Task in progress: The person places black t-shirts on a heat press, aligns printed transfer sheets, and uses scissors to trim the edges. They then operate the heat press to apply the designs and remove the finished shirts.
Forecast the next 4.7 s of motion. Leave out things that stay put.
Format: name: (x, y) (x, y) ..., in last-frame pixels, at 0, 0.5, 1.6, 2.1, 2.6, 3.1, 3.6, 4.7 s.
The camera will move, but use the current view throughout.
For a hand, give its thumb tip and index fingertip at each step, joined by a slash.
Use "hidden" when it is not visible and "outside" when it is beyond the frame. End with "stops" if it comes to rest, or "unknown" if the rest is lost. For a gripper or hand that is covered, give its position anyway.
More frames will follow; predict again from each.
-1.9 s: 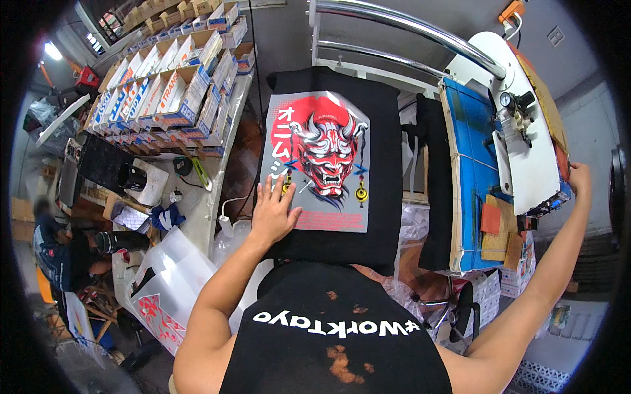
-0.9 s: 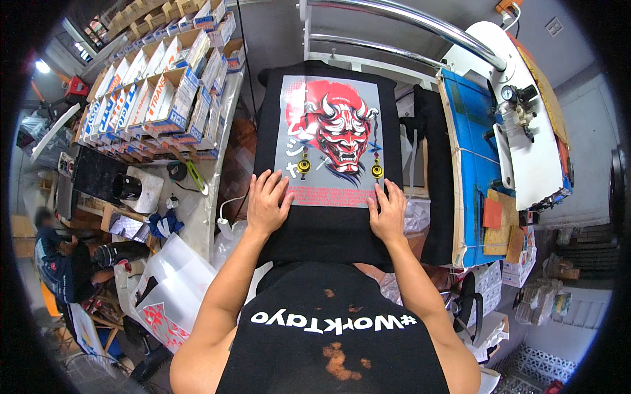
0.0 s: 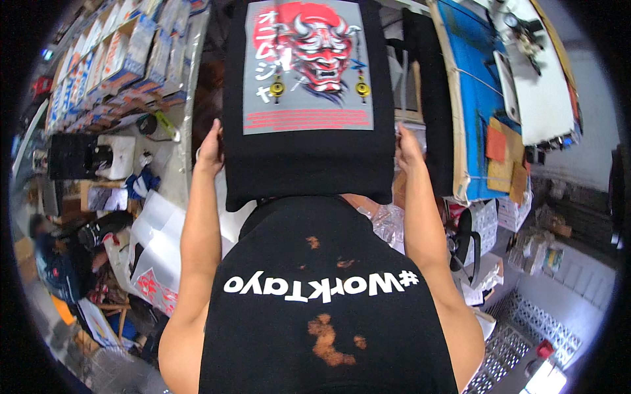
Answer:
black t-shirt with demon mask design: (309, 103) (309, 101) (307, 90) (307, 90) (305, 90) (307, 99) (307, 99) (320, 223)
left hand: (219, 119)/(237, 121) (191, 134)/(193, 125) (256, 125)/(252, 116) (255, 126)/(252, 117) (223, 101)/(230, 103) (191, 128)/(195, 120) (193, 131)/(195, 120) (257, 142)/(256, 130)
right hand: (397, 125)/(390, 129) (420, 127)/(416, 121) (361, 124)/(370, 113) (362, 126)/(370, 115) (393, 109)/(386, 115) (418, 122)/(418, 116) (421, 124)/(420, 115) (535, 140)/(530, 146)

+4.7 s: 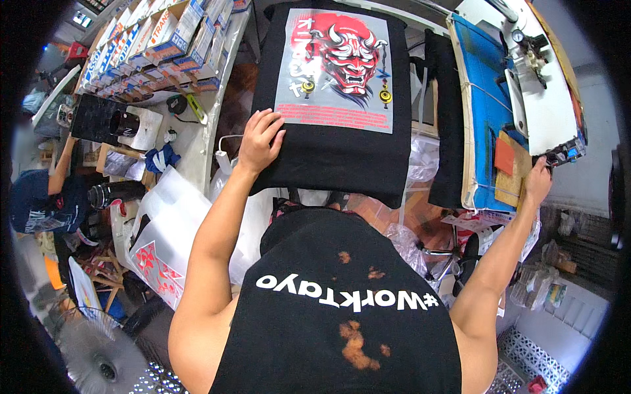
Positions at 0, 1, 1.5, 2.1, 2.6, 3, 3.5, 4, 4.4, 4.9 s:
blue and white sliding heat press head: (513, 103) (379, 65) (350, 67) stops
black t-shirt with blue dragon design: (446, 118) (446, 118) (446, 118) (494, 128) (436, 233) (375, 326) (424, 281) (480, 236) (546, 177) (472, 127)
left hand: (282, 132)/(282, 120) (224, 160)/(224, 152) (237, 221)/(237, 218) (411, 238)/(404, 238) (415, 250)/(406, 236) (404, 345)/(401, 339) (384, 301)/(375, 290) (448, 247)/(449, 242) (516, 92)/(503, 80) (431, 25)/(425, 24)
right hand: (542, 156)/(538, 164) (356, 106)/(424, 53) (377, 138)/(402, 97) (504, 173)/(515, 181) (498, 315)/(498, 299) (414, 329)/(410, 324) (493, 268)/(494, 264) (515, 220)/(516, 204) (575, 163)/(574, 158) (515, 78)/(511, 76)

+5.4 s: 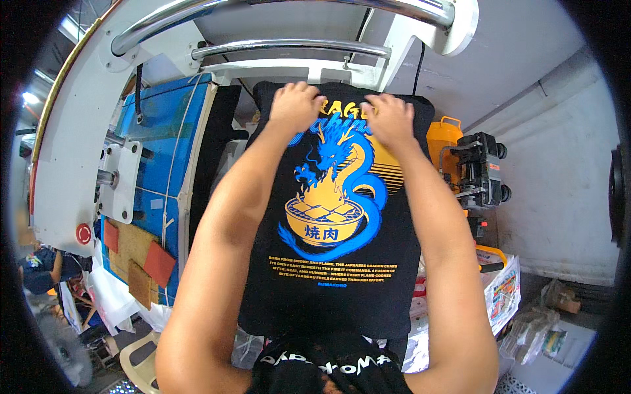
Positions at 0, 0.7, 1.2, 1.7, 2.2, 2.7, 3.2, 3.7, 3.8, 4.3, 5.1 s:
blue and white sliding heat press head: (118, 167) (118, 167) (118, 167) (118, 167) (118, 167) (113, 167) (114, 175) (109, 181) (112, 187) (140, 218) (286, 207)
black t-shirt with blue dragon design: (333, 207) (305, 230) stops
left hand: (317, 98)/(309, 92) (295, 232)/(288, 207) (328, 311)/(328, 282) (312, 304)/(311, 289) (211, 323)/(207, 313) (253, 373)/(259, 374) (160, 353)/(155, 343) unknown
right hand: (370, 107)/(375, 99) (379, 123)/(382, 118) (113, 304)/(108, 302) (175, 353)/(173, 348) (83, 272)/(77, 269) (84, 226)/(83, 215) (88, 227)/(84, 212) (90, 235)/(87, 223) (94, 241)/(90, 228) (143, 271)/(153, 282) (424, 279)/(476, 278)

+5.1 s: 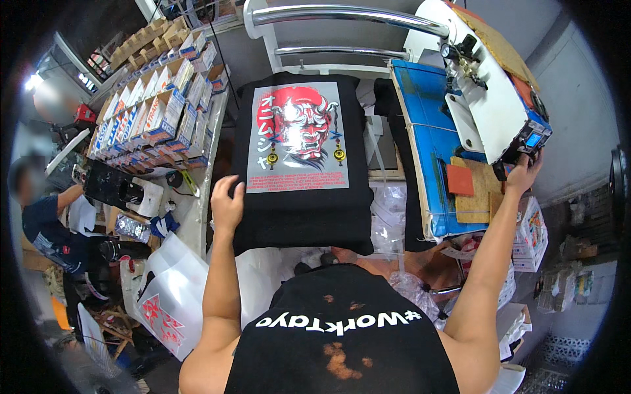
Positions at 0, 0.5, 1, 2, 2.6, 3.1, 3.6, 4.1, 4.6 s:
black t-shirt with demon mask design: (301, 163) (291, 167) (307, 151) outside outside stops
demon mask transfer sheet: (298, 136) (298, 136) (297, 128) outside outside stops
blue and white sliding heat press head: (468, 133) (463, 116) stops
plain black t-shirt: hidden hidden hidden hidden hidden hidden (163, 297) (237, 293) (305, 296)
translucent transfer sheets with red print: (173, 300) (173, 300) (173, 300) (173, 300) (173, 300) (173, 306) (125, 293) (169, 293) (169, 293)
left hand: (241, 187)/(236, 181) (220, 233)/(226, 234) (192, 201)/(202, 187) outside outside (198, 331)/(194, 324) (118, 337)/(114, 333) (210, 314)/(199, 305) (299, 298)/(298, 294)
right hand: (525, 153)/(540, 148) (478, 178)/(481, 177) (405, 147)/(389, 145) outside (132, 380)/(128, 376) (256, 291)/(258, 288) (168, 284)/(176, 275) (244, 289)/(238, 278) (360, 298)/(366, 286)

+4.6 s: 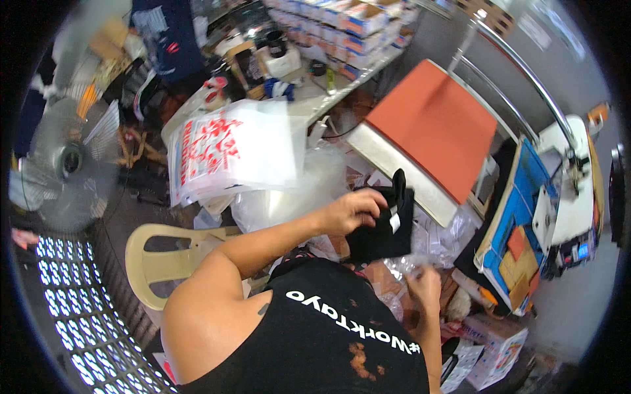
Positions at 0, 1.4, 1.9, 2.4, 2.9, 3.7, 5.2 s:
plain black t-shirt: (383, 225) (407, 172) (441, 129) (422, 146) (420, 156) (431, 135) (413, 162)
small red rubber pad: (517, 242) (517, 242) (517, 242) (517, 242) (517, 242) (412, 163) hidden
left hand: (370, 225)/(374, 221) (333, 115)/(336, 109) (403, 65)/(399, 53) (355, 94)/(352, 101) (329, 117)/(324, 124) (424, 133)/(428, 129) (436, 119)/(440, 112)
right hand: (403, 268)/(412, 264) (481, 260)/(486, 253) (504, 157)/(509, 161) (481, 207)/(476, 211) (464, 229)/(465, 233) (433, 157)/(434, 152) (454, 130)/(459, 123)

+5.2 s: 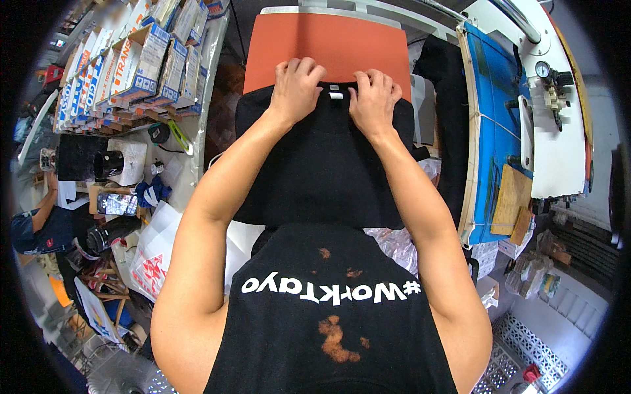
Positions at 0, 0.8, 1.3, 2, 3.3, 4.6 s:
small neck label transfer: hidden hidden hidden hidden (272, 169) (333, 103)
left hand: (320, 94)/(320, 81) (283, 109)/(283, 88) (82, 95)/(82, 89) (97, 59)/(101, 73) (261, 176)/(275, 122) (317, 123)/(320, 105)
right hand: (352, 93)/(355, 78) (328, 105)/(337, 92) (333, 103)/(346, 92) (335, 104)/(346, 94) (302, 174)/(305, 164) (342, 124)/(348, 109)

